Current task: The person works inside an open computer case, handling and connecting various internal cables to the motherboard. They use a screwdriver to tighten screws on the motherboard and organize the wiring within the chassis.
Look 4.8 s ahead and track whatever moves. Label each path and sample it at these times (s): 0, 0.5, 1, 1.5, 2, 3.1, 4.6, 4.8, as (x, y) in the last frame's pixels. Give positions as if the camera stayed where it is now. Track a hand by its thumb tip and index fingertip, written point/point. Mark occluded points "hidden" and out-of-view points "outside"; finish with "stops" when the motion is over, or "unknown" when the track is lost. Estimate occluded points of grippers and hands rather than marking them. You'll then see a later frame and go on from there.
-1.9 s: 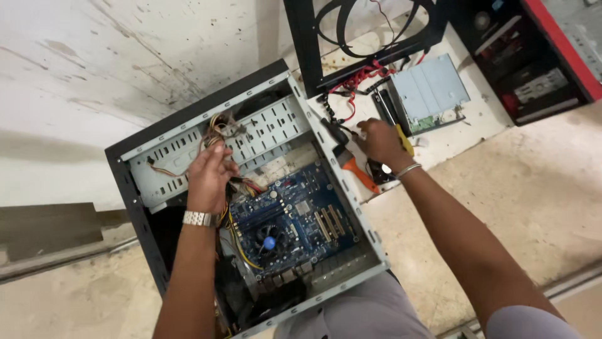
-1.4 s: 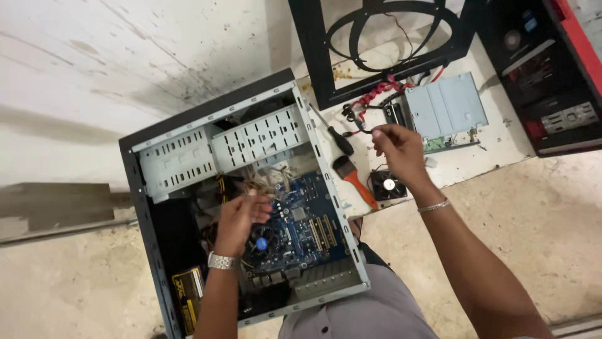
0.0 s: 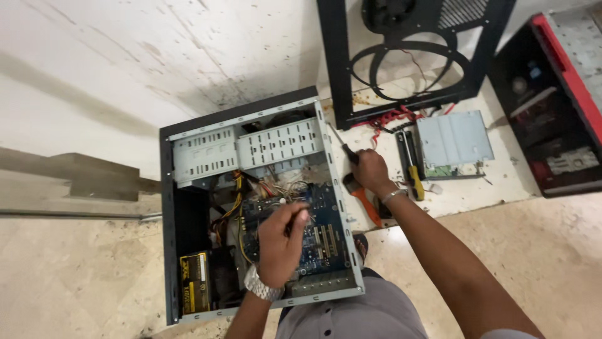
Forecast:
black-handled screwdriver: (347, 150) (325, 219) (219, 267) (204, 275) (204, 297) (170, 304) (169, 318) (172, 302)
black coiled SATA cable: hidden hidden (251, 285) (260, 271) (256, 278) (245, 284) (203, 291) (200, 278)
left hand: (304, 213)/(310, 207) (262, 218)/(268, 217) (237, 246)/(244, 243) (229, 270)/(240, 263) (226, 282)/(250, 264) (200, 295)/(198, 295) (195, 299)/(203, 308) (202, 296)/(202, 297)
right hand: (353, 163)/(357, 159) (334, 239)/(339, 226) (233, 302)/(244, 289) (257, 274)/(259, 258) (251, 280)/(252, 266) (260, 286)/(249, 281) (209, 294)/(200, 281) (213, 277)/(204, 270)

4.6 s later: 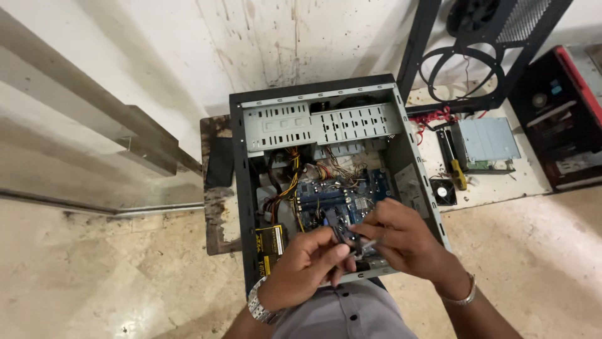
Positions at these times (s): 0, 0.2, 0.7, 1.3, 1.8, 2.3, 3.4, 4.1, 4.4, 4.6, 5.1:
black-handled screwdriver: (342, 257) (339, 243) (341, 237) (314, 219) (327, 256) (314, 250) (314, 239) (331, 260) (319, 248) (329, 263) (319, 250)
black coiled SATA cable: (356, 237) (337, 229) (347, 229) (323, 226) (343, 234) hidden (333, 249) (338, 247) (340, 247) (348, 266) (348, 257)
left hand: (346, 247)/(347, 259) (349, 244)/(341, 249) (350, 239)/(346, 237) (319, 225)/(307, 227) (346, 258)/(340, 254) (332, 244)/(329, 248) (318, 240)/(323, 227) (319, 268)/(340, 255) (321, 255)/(325, 227) (319, 267)/(338, 245) (312, 252)/(333, 227)
right hand: (371, 237)/(352, 227) (348, 229)/(341, 221) (365, 221)/(353, 223) (336, 232)/(329, 221) (340, 228)/(347, 226) (337, 220)/(357, 235) (343, 273)/(362, 285) (354, 223)/(364, 239) (344, 257)/(355, 264) (353, 289)/(380, 298) (356, 290)/(362, 286)

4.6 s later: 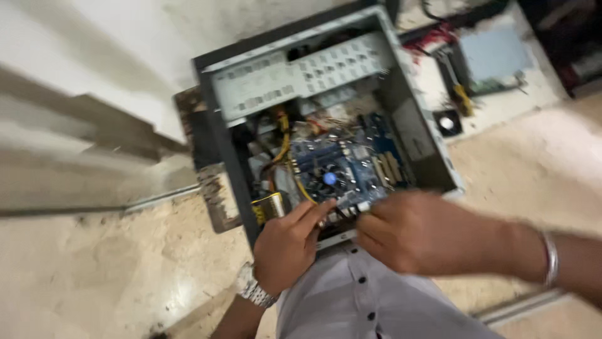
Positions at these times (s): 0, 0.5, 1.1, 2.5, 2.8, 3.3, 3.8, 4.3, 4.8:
black-handled screwdriver: (327, 218) (314, 208) (323, 220) (290, 197) (312, 193) (331, 216) (284, 211) (287, 197) (295, 211)
black coiled SATA cable: (346, 218) (345, 209) (343, 208) (330, 159) (332, 182) (349, 196) (296, 193) (298, 195) (302, 189)
left hand: (317, 224)/(334, 199) (307, 211)/(324, 182) (312, 221)/(336, 191) (303, 190)/(303, 168) (324, 185)/(324, 170) (355, 210)/(349, 197) (273, 173)/(278, 160) (269, 160)/(278, 150) (286, 181)/(296, 169)
right hand: (352, 241)/(382, 245) (359, 240)/(365, 235) (349, 223)/(374, 221) (386, 148)/(374, 150) (340, 198)/(339, 193) (348, 189)/(347, 189) (314, 193)/(312, 200) (307, 218)/(299, 198) (314, 232)/(307, 226)

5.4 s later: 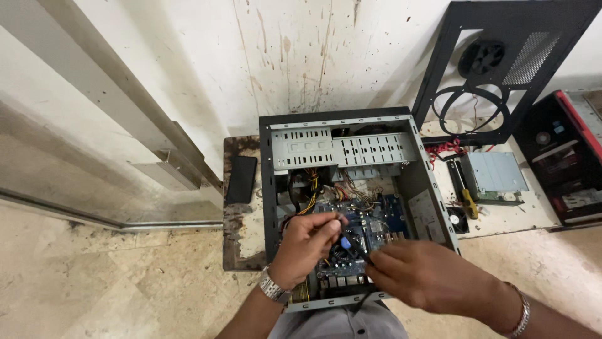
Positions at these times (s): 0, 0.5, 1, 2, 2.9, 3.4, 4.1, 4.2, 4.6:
black-handled screwdriver: (320, 250) hidden hidden (341, 264) (328, 245) (336, 250) (330, 266) (330, 269) (339, 270)
black coiled SATA cable: (360, 251) (354, 232) (354, 262) (364, 266) (334, 247) (340, 247) (345, 247) (351, 247) (363, 253)
left hand: (338, 225)/(349, 225) (345, 242)/(344, 223) (358, 245)/(360, 235) (361, 255)/(366, 250) (320, 207)/(322, 194) (328, 212)/(338, 206) (342, 225)/(352, 226) (346, 227)/(356, 231) (369, 262)/(362, 278)
right hand: (375, 281)/(368, 271) (358, 207)/(371, 224) (355, 274)/(353, 274) (378, 257)/(362, 269) (338, 269)/(331, 254) (340, 271)/(340, 258) (373, 258)/(348, 243) (365, 264)/(353, 252) (366, 245)/(367, 242)

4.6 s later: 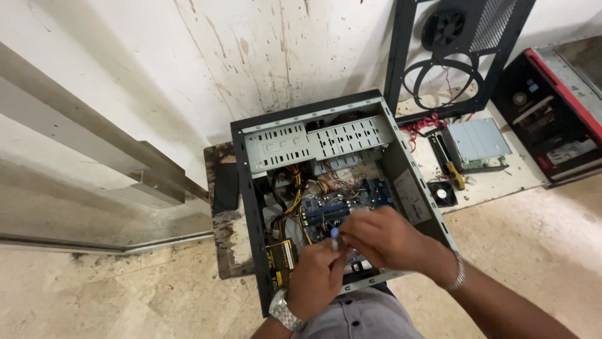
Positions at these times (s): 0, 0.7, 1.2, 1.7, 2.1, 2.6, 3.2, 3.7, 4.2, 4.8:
black-handled screwdriver: (322, 264) (337, 264) (331, 257) (422, 207) (485, 147) (469, 144) stops
black coiled SATA cable: (342, 244) (365, 238) (464, 237) (458, 228) (503, 199) (489, 190) (505, 181) (462, 198) (464, 200) (472, 193)
left hand: (351, 251)/(347, 267) (341, 236)/(361, 238) (321, 205)/(345, 223) (389, 179)/(398, 174) (401, 211)/(397, 209) (416, 217)/(408, 215) (515, 213)/(487, 180) (436, 202)/(425, 194) (445, 195)/(426, 179) (477, 193)/(464, 189)
right hand: (342, 235)/(342, 233) (387, 215)/(376, 217) (486, 195)/(471, 199) (438, 224)/(425, 221) (488, 161)/(489, 166) (473, 158)/(480, 148) (507, 143)/(498, 155) (468, 168)/(461, 166) (462, 212)/(454, 202) (470, 198)/(464, 190)

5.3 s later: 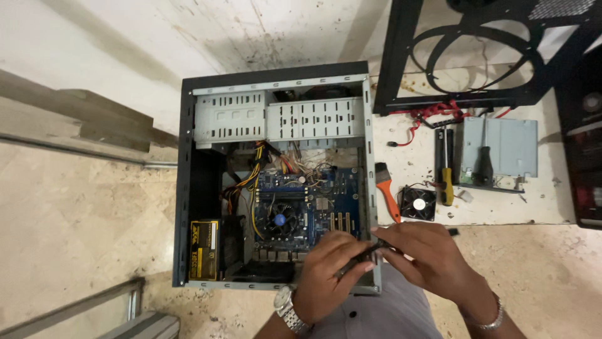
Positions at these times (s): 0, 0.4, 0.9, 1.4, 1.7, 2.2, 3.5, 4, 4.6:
black coiled SATA cable: (378, 246) (358, 289) (290, 283) (249, 286) (289, 262) (302, 298) (317, 176) (319, 169) (320, 170)
bundle of multicolored power wires: (291, 163) (291, 163) (291, 163) (291, 163) (291, 163) (300, 158) (254, 144) stops
left hand: (373, 262)/(369, 245) (369, 301)/(357, 287) (279, 292)/(262, 270) (224, 292)/(227, 284) (272, 240)/(274, 227) (318, 183)/(336, 151) (254, 153)/(260, 128) (249, 148)/(257, 123) (249, 148)/(256, 122)
right hand: (378, 254)/(373, 229) (357, 297)/(359, 292) (308, 286)/(305, 280) (266, 291)/(267, 282) (286, 272)/(293, 258) (295, 307)/(302, 296) (311, 180)/(316, 176) (323, 171)/(319, 172) (324, 168)/(325, 175)

